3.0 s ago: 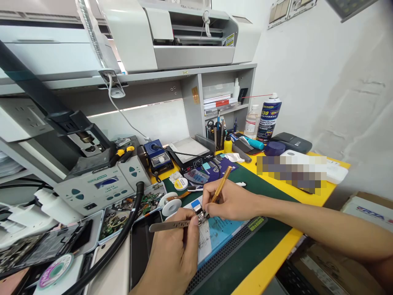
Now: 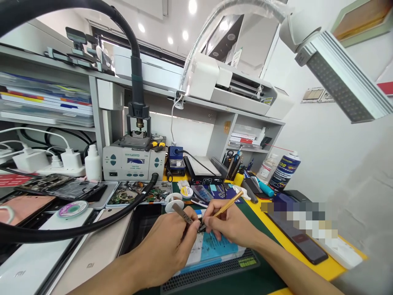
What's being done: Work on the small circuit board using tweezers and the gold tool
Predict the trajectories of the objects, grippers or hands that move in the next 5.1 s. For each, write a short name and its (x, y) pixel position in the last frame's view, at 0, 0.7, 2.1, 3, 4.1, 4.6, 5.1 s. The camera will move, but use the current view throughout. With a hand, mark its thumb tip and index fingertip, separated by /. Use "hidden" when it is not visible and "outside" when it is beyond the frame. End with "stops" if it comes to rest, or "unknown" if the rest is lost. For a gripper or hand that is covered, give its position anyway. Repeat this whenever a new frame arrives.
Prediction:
left hand: (198, 220)/(198, 237) (199, 221)/(198, 237) (198, 222)/(193, 240) (198, 223)/(193, 239) (198, 228)/(194, 238) stops

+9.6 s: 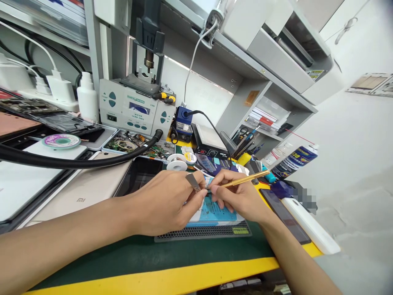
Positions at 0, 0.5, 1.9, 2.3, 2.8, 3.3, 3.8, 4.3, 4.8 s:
metal tweezers: (195, 185) (195, 185) (195, 186) (194, 186) (190, 186) (188, 185) (185, 184) (181, 182) (182, 186)

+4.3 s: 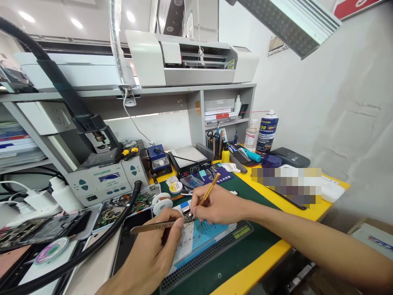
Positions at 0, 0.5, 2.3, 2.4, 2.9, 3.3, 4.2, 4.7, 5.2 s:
metal tweezers: (159, 226) (159, 230) hidden hidden (162, 222) (157, 222) (163, 220) stops

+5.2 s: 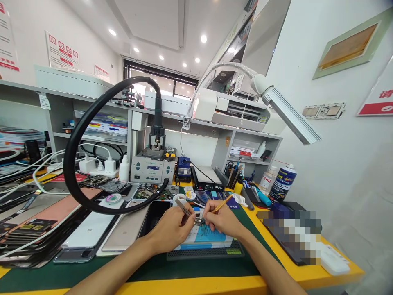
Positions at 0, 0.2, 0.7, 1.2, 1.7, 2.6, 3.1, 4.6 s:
left hand: (196, 214)/(186, 227) (196, 214)/(187, 227) (195, 215)/(192, 225) (196, 215)/(191, 226) (196, 214)/(193, 223) stops

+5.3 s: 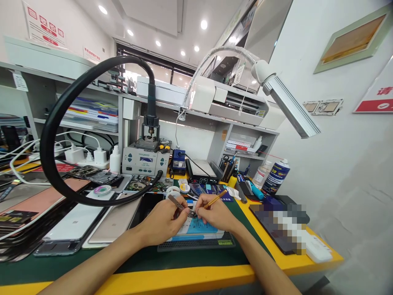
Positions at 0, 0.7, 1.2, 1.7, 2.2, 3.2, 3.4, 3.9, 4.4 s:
gold-handled precision tool: (211, 202) (212, 202) (212, 202) (212, 202) (211, 202) (212, 204) (212, 205) (212, 206) (218, 198)

